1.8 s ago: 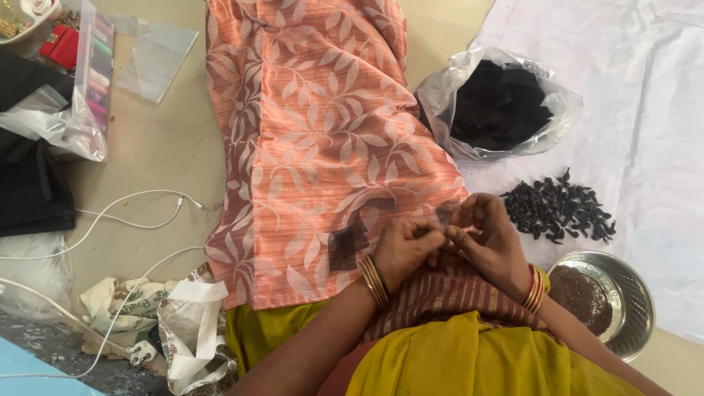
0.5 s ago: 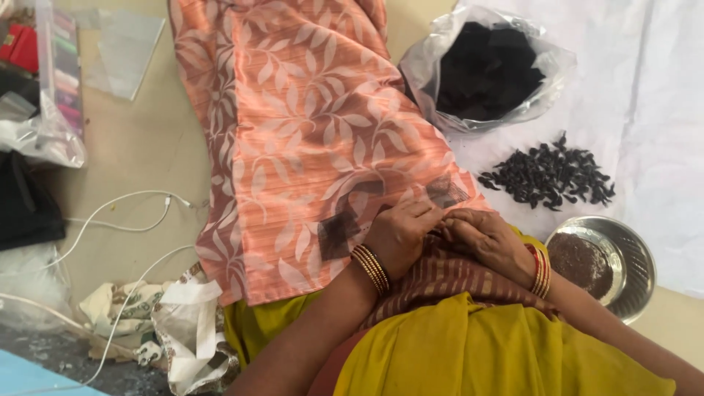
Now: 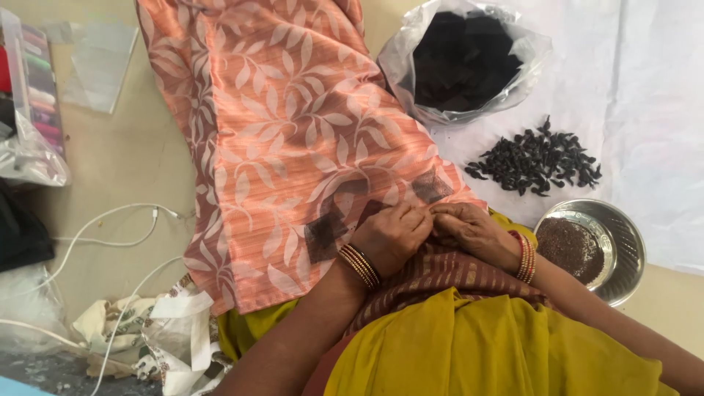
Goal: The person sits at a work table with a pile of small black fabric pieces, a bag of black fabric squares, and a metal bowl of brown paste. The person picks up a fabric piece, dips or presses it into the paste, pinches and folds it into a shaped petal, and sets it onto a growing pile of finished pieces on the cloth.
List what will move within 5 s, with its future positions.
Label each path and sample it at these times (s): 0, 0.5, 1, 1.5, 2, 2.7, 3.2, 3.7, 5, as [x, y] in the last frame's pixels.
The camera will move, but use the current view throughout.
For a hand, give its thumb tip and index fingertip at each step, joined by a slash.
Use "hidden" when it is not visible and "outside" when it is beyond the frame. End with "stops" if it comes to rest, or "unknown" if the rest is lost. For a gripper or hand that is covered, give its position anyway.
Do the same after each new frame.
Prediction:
small twisted black fabric petal: [431, 218] [571, 168] hidden hidden hidden hidden hidden hidden hidden
sheer black fabric square: [430, 185] [430, 185] [407, 185] [411, 189] [410, 179] [398, 192] [399, 192] [406, 195] [410, 194]
left hand: [420, 230]/[426, 216] [420, 182]/[394, 155] [401, 183]/[394, 185] [413, 179]/[398, 179] [397, 165]/[398, 165] [401, 180]/[411, 175] [406, 190]/[416, 173] [410, 201]/[421, 183] [412, 211]/[428, 184]
right hand: [438, 217]/[421, 224] [572, 168]/[574, 175] [557, 132]/[563, 134] [433, 178]/[430, 154] [432, 192]/[428, 173] [551, 196]/[562, 192] [530, 239]/[558, 209] [556, 223]/[580, 211] [436, 199]/[409, 170]

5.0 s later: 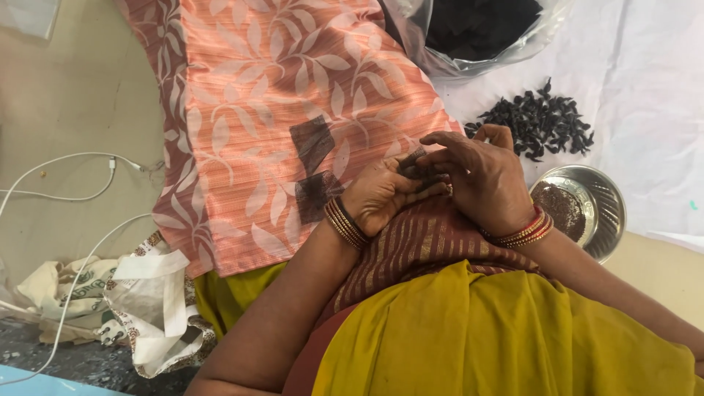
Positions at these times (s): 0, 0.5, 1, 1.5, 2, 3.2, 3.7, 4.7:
left hand: [422, 183]/[439, 155] [414, 182]/[432, 158] [406, 181]/[422, 160] [409, 179]/[423, 160] [409, 177]/[423, 158] [406, 178]/[420, 152] [404, 162]/[422, 152] [418, 177]/[426, 156]
right hand: [453, 171]/[428, 138] [452, 125]/[465, 103] [433, 137]/[440, 124] [585, 224]/[608, 204] [441, 179]/[449, 169] [439, 183]/[435, 173] [449, 173]/[443, 162] [445, 172]/[447, 164]

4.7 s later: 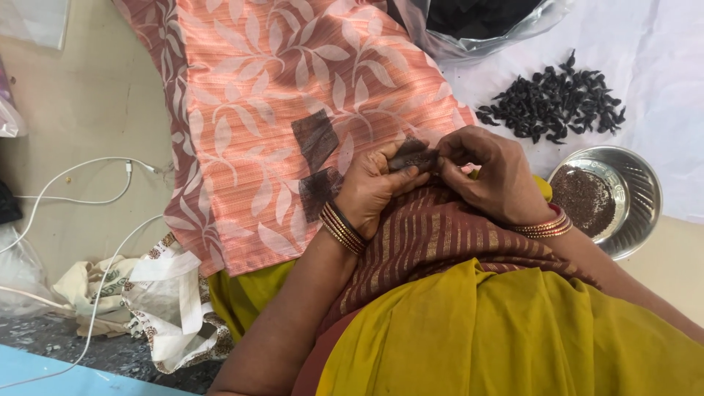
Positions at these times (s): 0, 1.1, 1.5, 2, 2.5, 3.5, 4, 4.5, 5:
sheer black fabric square: [415, 156] [419, 164] [418, 164] [417, 166] [426, 168] [426, 159] [428, 167] [434, 175] [428, 174]
left hand: [417, 169]/[426, 146] [407, 158]/[420, 151] [410, 161]/[421, 155] [414, 164]/[428, 163] [424, 160]/[435, 150] [422, 170]/[422, 160] [422, 174]/[424, 164] [421, 180]/[418, 168] [417, 177]/[419, 164]
right hand: [444, 163]/[447, 155] [443, 174]/[438, 157] [441, 171]/[438, 155] [438, 181]/[434, 164] [442, 164]/[438, 128] [441, 163]/[444, 138] [442, 173]/[436, 134] [438, 189]/[418, 168] [444, 184]/[429, 168]

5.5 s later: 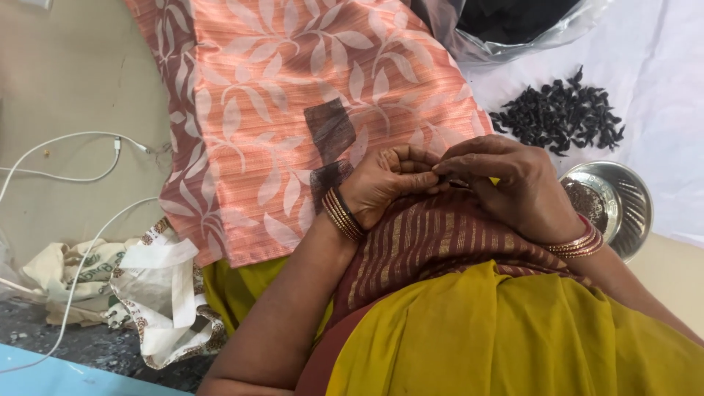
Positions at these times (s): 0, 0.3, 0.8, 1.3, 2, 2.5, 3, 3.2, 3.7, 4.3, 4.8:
right hand: [471, 180]/[447, 166] [458, 174]/[444, 149] [465, 177]/[444, 162] [459, 177]/[456, 172] [467, 204]/[445, 152] [451, 184]/[457, 182] [464, 180]/[456, 160] [461, 179]/[453, 155] [459, 172]/[458, 158] [459, 176]/[451, 159] [460, 176]/[454, 162]

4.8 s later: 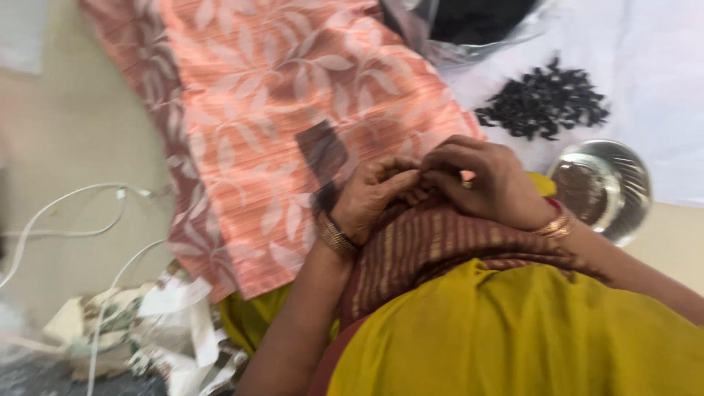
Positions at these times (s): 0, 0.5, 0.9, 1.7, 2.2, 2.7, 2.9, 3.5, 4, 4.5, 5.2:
sheer black fabric square: [422, 172] [409, 179] [412, 176] [416, 173] [414, 187] [427, 189] [422, 182] [418, 182] [428, 181] [414, 175] [422, 175]
left hand: [412, 175]/[423, 167] [407, 179]/[416, 173] [402, 177]/[404, 172] [406, 173]/[411, 174] [411, 190]/[415, 185] [431, 186]/[429, 185] [425, 180]/[424, 179] [413, 184]/[414, 180] [415, 186]/[425, 173] [409, 182]/[415, 177] [419, 183]/[414, 185]
right hand: [437, 175]/[429, 163] [438, 199]/[403, 159] [442, 197]/[411, 162] [427, 170]/[436, 187] [442, 203]/[413, 183] [432, 188]/[450, 154] [429, 181]/[440, 152] [440, 184]/[429, 161] [433, 183]/[441, 143] [437, 183]/[425, 156] [426, 174]/[438, 136]

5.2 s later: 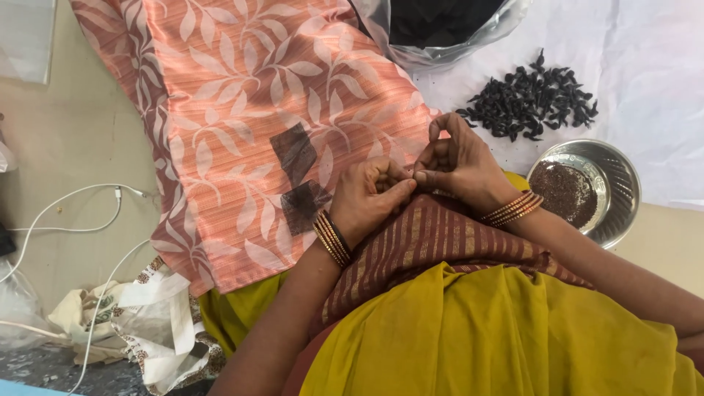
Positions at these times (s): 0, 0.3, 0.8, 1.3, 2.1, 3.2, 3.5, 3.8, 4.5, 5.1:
sheer black fabric square: [414, 176] [409, 176] [411, 181] [423, 177] [416, 152] [413, 167] [405, 173] [406, 175] [425, 181] [419, 184]
left hand: [411, 183]/[406, 186] [400, 177]/[403, 180] [402, 185]/[401, 184] [412, 185]/[419, 182] [410, 153]/[419, 151] [414, 164]/[418, 173] [405, 174]/[403, 189] [402, 175]/[396, 191] [424, 185]/[417, 182] [412, 184]/[405, 204]
right hand: [417, 175]/[429, 137] [424, 183]/[412, 154] [425, 207]/[420, 189] [424, 170]/[442, 188] [426, 152]/[435, 174] [427, 174]/[416, 156] [423, 189]/[407, 155] [421, 189]/[409, 159] [433, 175]/[447, 191] [435, 197]/[420, 172]

